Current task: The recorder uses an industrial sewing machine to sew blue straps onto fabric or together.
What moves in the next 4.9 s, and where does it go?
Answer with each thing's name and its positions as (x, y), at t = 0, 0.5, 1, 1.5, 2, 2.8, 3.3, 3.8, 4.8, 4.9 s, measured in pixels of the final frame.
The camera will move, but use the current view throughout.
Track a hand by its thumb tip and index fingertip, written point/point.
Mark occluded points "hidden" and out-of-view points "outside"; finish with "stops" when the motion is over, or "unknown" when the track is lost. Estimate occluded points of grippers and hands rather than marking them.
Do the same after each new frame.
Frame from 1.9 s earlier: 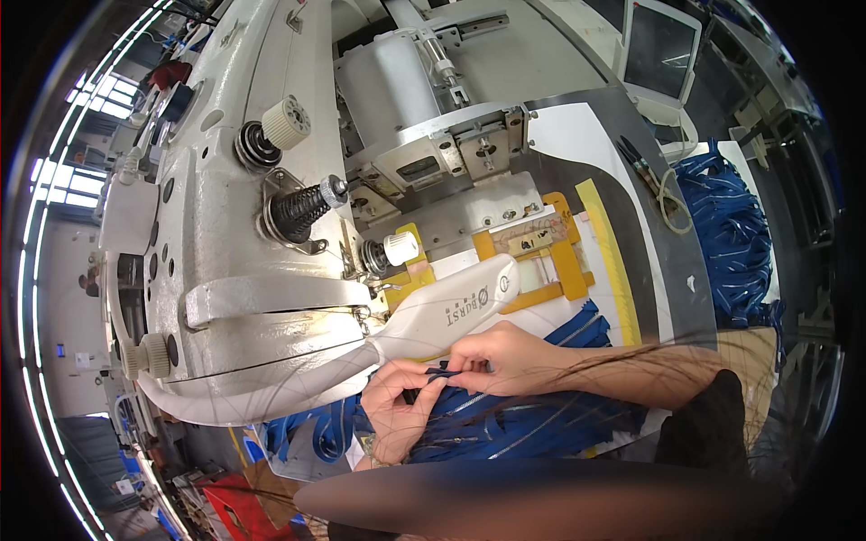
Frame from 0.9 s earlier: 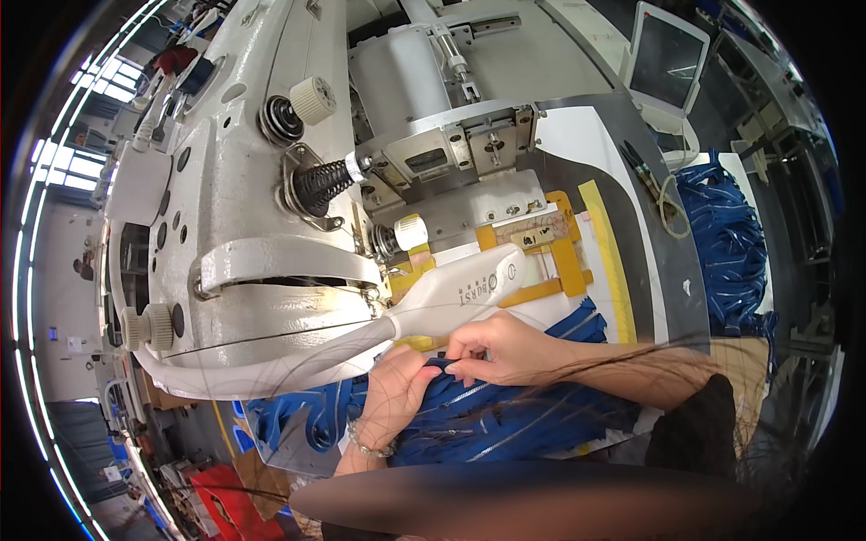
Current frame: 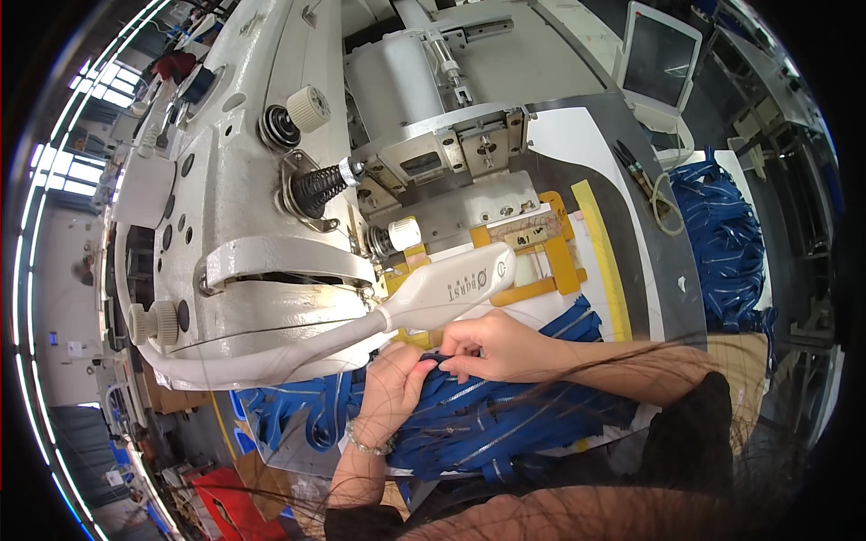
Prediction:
small dark blue fabric tab: (433, 357) (438, 361) (435, 361) (433, 361) (438, 359) (415, 321) (416, 314) (414, 312) (413, 323) (413, 324)
left hand: (435, 362)/(421, 364) (433, 368)/(426, 367) (446, 370)/(434, 367) (438, 365)/(435, 365) (440, 361)/(428, 372) (420, 354)/(410, 349) (451, 364)/(426, 336) (447, 362)/(422, 331) (435, 368)/(414, 349) (435, 367)/(413, 349)
right hand: (447, 370)/(455, 361) (447, 375)/(457, 362) (445, 377)/(464, 365) (443, 376)/(463, 370) (446, 374)/(463, 369) (423, 313)/(441, 318) (423, 304)/(437, 311) (425, 307)/(444, 310) (463, 332)/(436, 321) (458, 333)/(434, 321)

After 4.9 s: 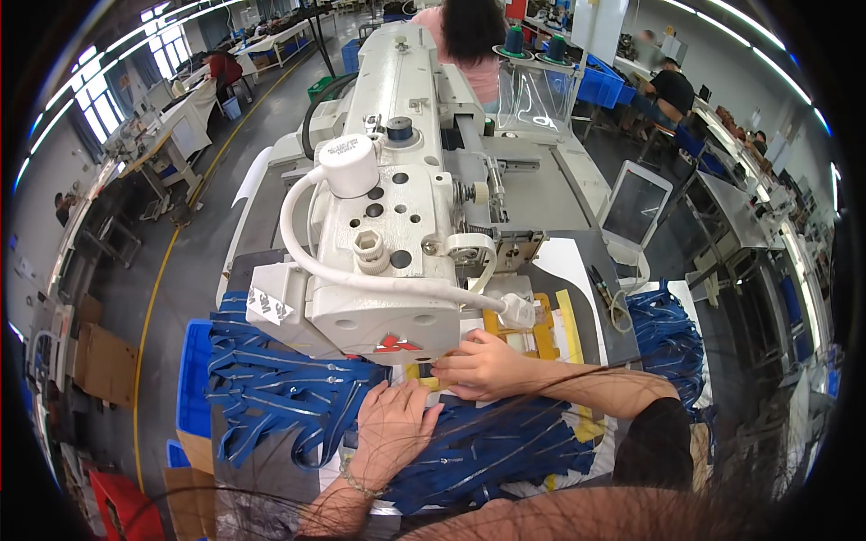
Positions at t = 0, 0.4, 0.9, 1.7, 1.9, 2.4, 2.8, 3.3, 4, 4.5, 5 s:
blue zipper strap: hidden hidden hidden (495, 460) (503, 411) (516, 402) (535, 392) (498, 401) (480, 388) (499, 382) (500, 359)
left hand: (438, 407)/(423, 389) (430, 398)/(418, 384) (425, 403)/(421, 390) (443, 411)/(441, 401) (443, 413)/(439, 402) (467, 434)/(461, 419) (464, 430)/(462, 409) (440, 417)/(447, 401) (429, 407)/(423, 396) (437, 402)/(438, 392) (446, 393)/(450, 380)
right hand: (453, 389)/(437, 374) (448, 306)/(454, 290) (469, 355)/(468, 332) (517, 477)/(496, 475) (521, 411)/(519, 410) (545, 398)/(544, 391) (613, 352)/(620, 342) (464, 406)/(459, 396) (527, 395)/(495, 389) (556, 380)/(522, 359) (558, 349)/(544, 337)

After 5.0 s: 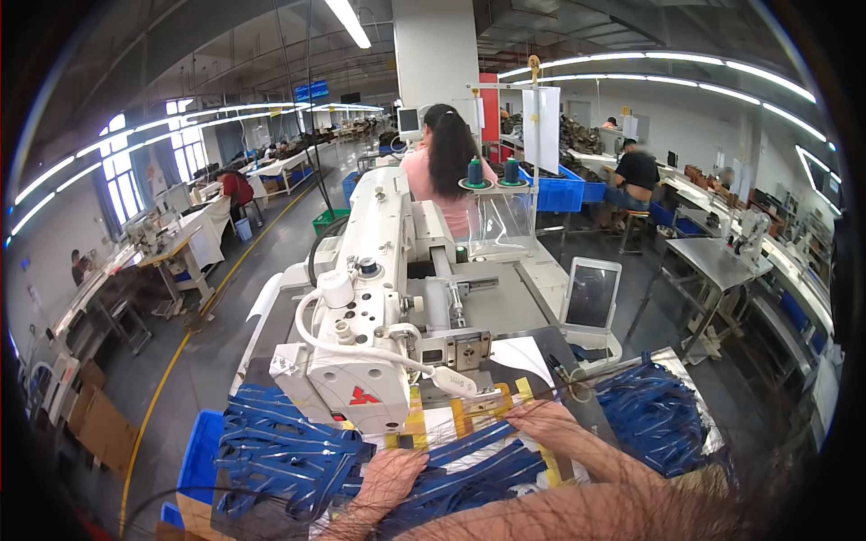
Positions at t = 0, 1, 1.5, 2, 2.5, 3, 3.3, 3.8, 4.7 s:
blue zipper strap: (474, 440) (515, 435) (499, 438) (478, 441) (479, 432) (478, 432) (475, 430) (475, 430) (523, 420)
left hand: (425, 468)/(428, 456) (440, 492)/(440, 469) (442, 499)/(442, 472) (442, 492)/(425, 453) (443, 490)/(425, 452) (442, 492)/(428, 457) (441, 493)/(435, 465) (434, 500)/(427, 471) (440, 513)/(431, 475)
right hand: (527, 427)/(511, 418) (473, 449)/(448, 444) (458, 447)/(437, 438) (487, 447)/(477, 431) (516, 432)/(512, 421) (442, 417)/(444, 395) (415, 402)/(425, 385) (464, 456)/(458, 447) (478, 455)/(454, 452)

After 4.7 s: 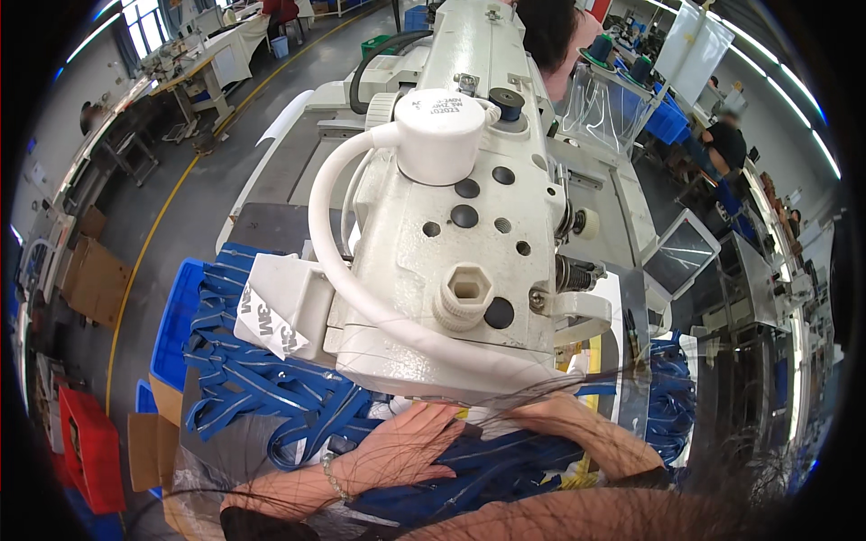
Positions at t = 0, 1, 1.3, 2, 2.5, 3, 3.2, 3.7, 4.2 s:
blue zipper strap: (582, 390) (574, 388) (568, 382) (565, 383) (560, 381) (556, 386) (557, 381) (543, 386) (532, 382)
left hand: (453, 475)/(456, 423) (459, 472)/(456, 424) (457, 474)/(458, 421) (457, 472)/(463, 420) (460, 469)/(459, 418) (449, 458)/(450, 420) (438, 444)/(440, 412) (428, 425)/(430, 388) (430, 427)/(432, 392)
right hand: (513, 406)/(489, 397) (507, 408)/(488, 393) (504, 410)/(485, 393) (502, 410)/(483, 394) (501, 407)/(484, 393) (495, 401)/(471, 389) (500, 398)/(479, 385) (471, 396)/(450, 386) (461, 397)/(456, 391)

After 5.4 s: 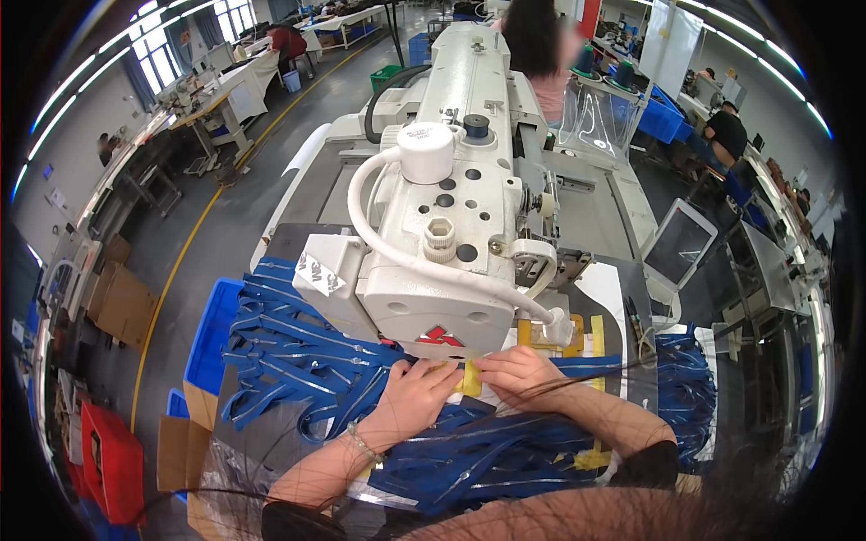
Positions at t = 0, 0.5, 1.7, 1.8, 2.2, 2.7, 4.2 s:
blue zipper strap: (552, 367) (542, 367) (537, 366) (532, 366) (567, 360) (544, 364) (547, 363)
right hand: (496, 387)/(483, 377) (486, 394)/(470, 379) (473, 381)/(465, 369) (467, 380)/(464, 372) (470, 381)/(469, 377) (498, 398)/(478, 381) (488, 388)/(470, 369)

